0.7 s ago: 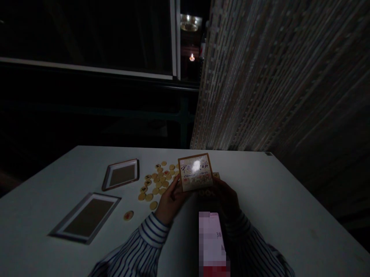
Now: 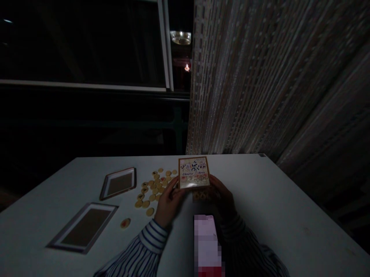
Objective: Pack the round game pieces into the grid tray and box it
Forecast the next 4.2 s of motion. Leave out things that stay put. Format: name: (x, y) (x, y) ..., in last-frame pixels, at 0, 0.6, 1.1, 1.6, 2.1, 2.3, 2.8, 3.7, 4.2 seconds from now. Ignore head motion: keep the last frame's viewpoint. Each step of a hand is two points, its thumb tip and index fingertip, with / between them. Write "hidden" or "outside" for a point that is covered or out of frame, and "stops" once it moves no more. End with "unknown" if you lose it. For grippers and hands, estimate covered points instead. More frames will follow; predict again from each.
printed Chinese chess box lid: (194, 173) (200, 164) (202, 158) (204, 158) (203, 161) (202, 163) (202, 165) stops
left hand: (184, 190)/(178, 177) (191, 177)/(188, 167) (191, 164)/(189, 157) (192, 157)/(191, 154) (192, 159)/(192, 157) (192, 161)/(193, 160) stops
right hand: (209, 190)/(207, 177) (214, 181)/(213, 168) (217, 168)/(213, 157) (217, 163)/(214, 155) (215, 162)/(213, 156) (214, 163)/(211, 157) (213, 165)/(211, 160) stops

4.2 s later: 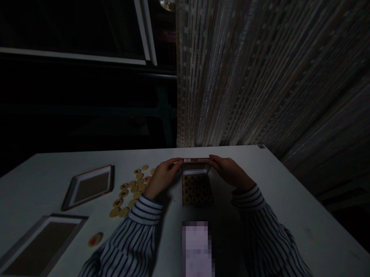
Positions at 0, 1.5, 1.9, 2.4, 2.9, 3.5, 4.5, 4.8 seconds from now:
printed Chinese chess box lid: (196, 164) (196, 165) (196, 165) (196, 166) (197, 166) (197, 167) (197, 172) (198, 174)
left hand: (183, 161)/(185, 159) (183, 163)/(184, 160) (183, 164)/(184, 162) (184, 167)/(185, 164) (184, 167)/(185, 165) (185, 167)/(186, 167) (184, 171)/(185, 169) (184, 173)/(185, 171)
right hand: (210, 163)/(207, 157) (211, 165)/(208, 161) (210, 166)/(208, 163) (211, 167)/(209, 165) (211, 168)/(210, 166) (211, 169)/(210, 168) (213, 174)/(211, 171) (213, 176)/(212, 173)

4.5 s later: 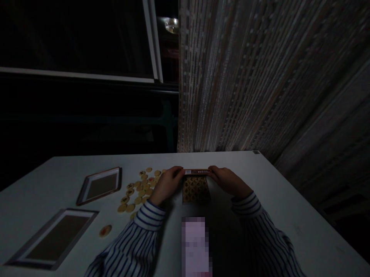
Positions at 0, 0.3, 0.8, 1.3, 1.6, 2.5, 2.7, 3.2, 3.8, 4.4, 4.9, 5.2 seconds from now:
printed Chinese chess box lid: (196, 172) (197, 174) (197, 177) (197, 179) (197, 180) (196, 182) (196, 183) (196, 184) (196, 185) stops
left hand: (184, 170)/(185, 169) (184, 173)/(185, 171) (184, 176)/(185, 174) (185, 179)/(186, 176) (184, 182)/(186, 178) (184, 188)/(185, 182) (185, 189)/(185, 183) (185, 192)/(186, 186) (184, 195)/(187, 188) (185, 197)/(187, 190) stops
right hand: (209, 174)/(208, 172) (210, 176)/(209, 174) (210, 179)/(209, 176) (210, 182)/(209, 179) (211, 184)/(209, 180) (212, 189)/(207, 180) (212, 190)/(206, 181) (213, 195)/(205, 185) (214, 199)/(206, 188) (215, 201)/(208, 190) (215, 202)/(208, 193) (215, 203)/(208, 193)

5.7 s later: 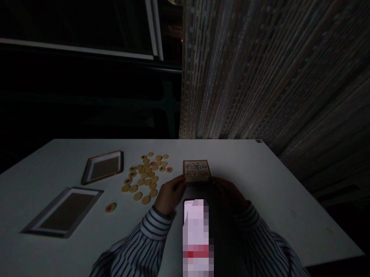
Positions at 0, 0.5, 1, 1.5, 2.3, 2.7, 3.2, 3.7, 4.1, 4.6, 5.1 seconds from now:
left hand: (186, 183)/(189, 177) (185, 183)/(188, 178) (187, 183)/(189, 175) (187, 185)/(190, 177) (187, 186)/(190, 177) (188, 187)/(190, 177) (188, 186)/(189, 177) (188, 186)/(189, 177) (189, 185)/(189, 177) (193, 183)/(193, 173) (193, 175)/(193, 167)
right hand: (216, 187)/(208, 179) (216, 188)/(208, 180) (213, 185)/(206, 176) (213, 185)/(206, 178) (212, 184)/(206, 178) (210, 184)/(204, 178) (209, 184)/(203, 179) (209, 185)/(204, 178) (206, 183)/(204, 174) (205, 183)/(203, 174) (205, 179)/(204, 168)

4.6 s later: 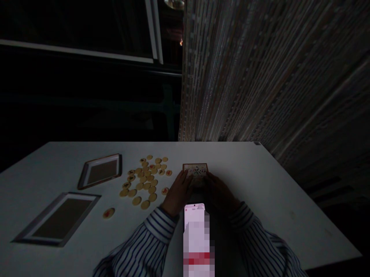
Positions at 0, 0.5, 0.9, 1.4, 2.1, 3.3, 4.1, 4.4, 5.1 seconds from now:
left hand: (193, 187)/(193, 176) (193, 178)/(193, 170) (193, 176)/(192, 167) (194, 176)/(192, 167) (193, 178)/(191, 169) (187, 170)/(186, 167) (189, 174)/(186, 167) stops
right hand: (205, 186)/(203, 177) (205, 182)/(204, 171) (202, 176)/(202, 166) (202, 177)/(201, 166) (205, 178)/(203, 170) (207, 177)/(204, 174) (207, 176)/(205, 175) (207, 176)/(205, 174) (209, 172)/(208, 169)

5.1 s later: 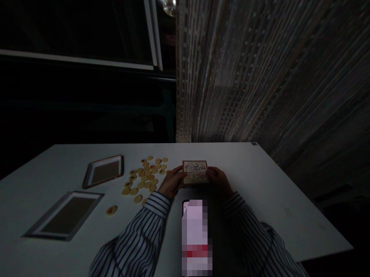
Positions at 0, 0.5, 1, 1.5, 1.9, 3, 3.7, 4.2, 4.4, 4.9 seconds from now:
printed Chinese chess box lid: (195, 173) (197, 171) (200, 169) (203, 168) (208, 167) (226, 165) (232, 161) (234, 159) stops
left hand: (188, 173)/(186, 166) (188, 171)/(188, 166) (191, 169)/(191, 164) (193, 168)/(194, 163) (198, 167)/(198, 163) (217, 165)/(218, 162) (225, 162)/(226, 159) (227, 159)/(228, 158) (227, 159)/(227, 158) (226, 158)/(226, 155)
right hand: (207, 171)/(206, 168) (208, 169)/(207, 167) (212, 166)/(209, 164) (215, 165)/(212, 163) (220, 164)/(217, 162) (236, 162)/(233, 161) (241, 159)/(239, 159) stops

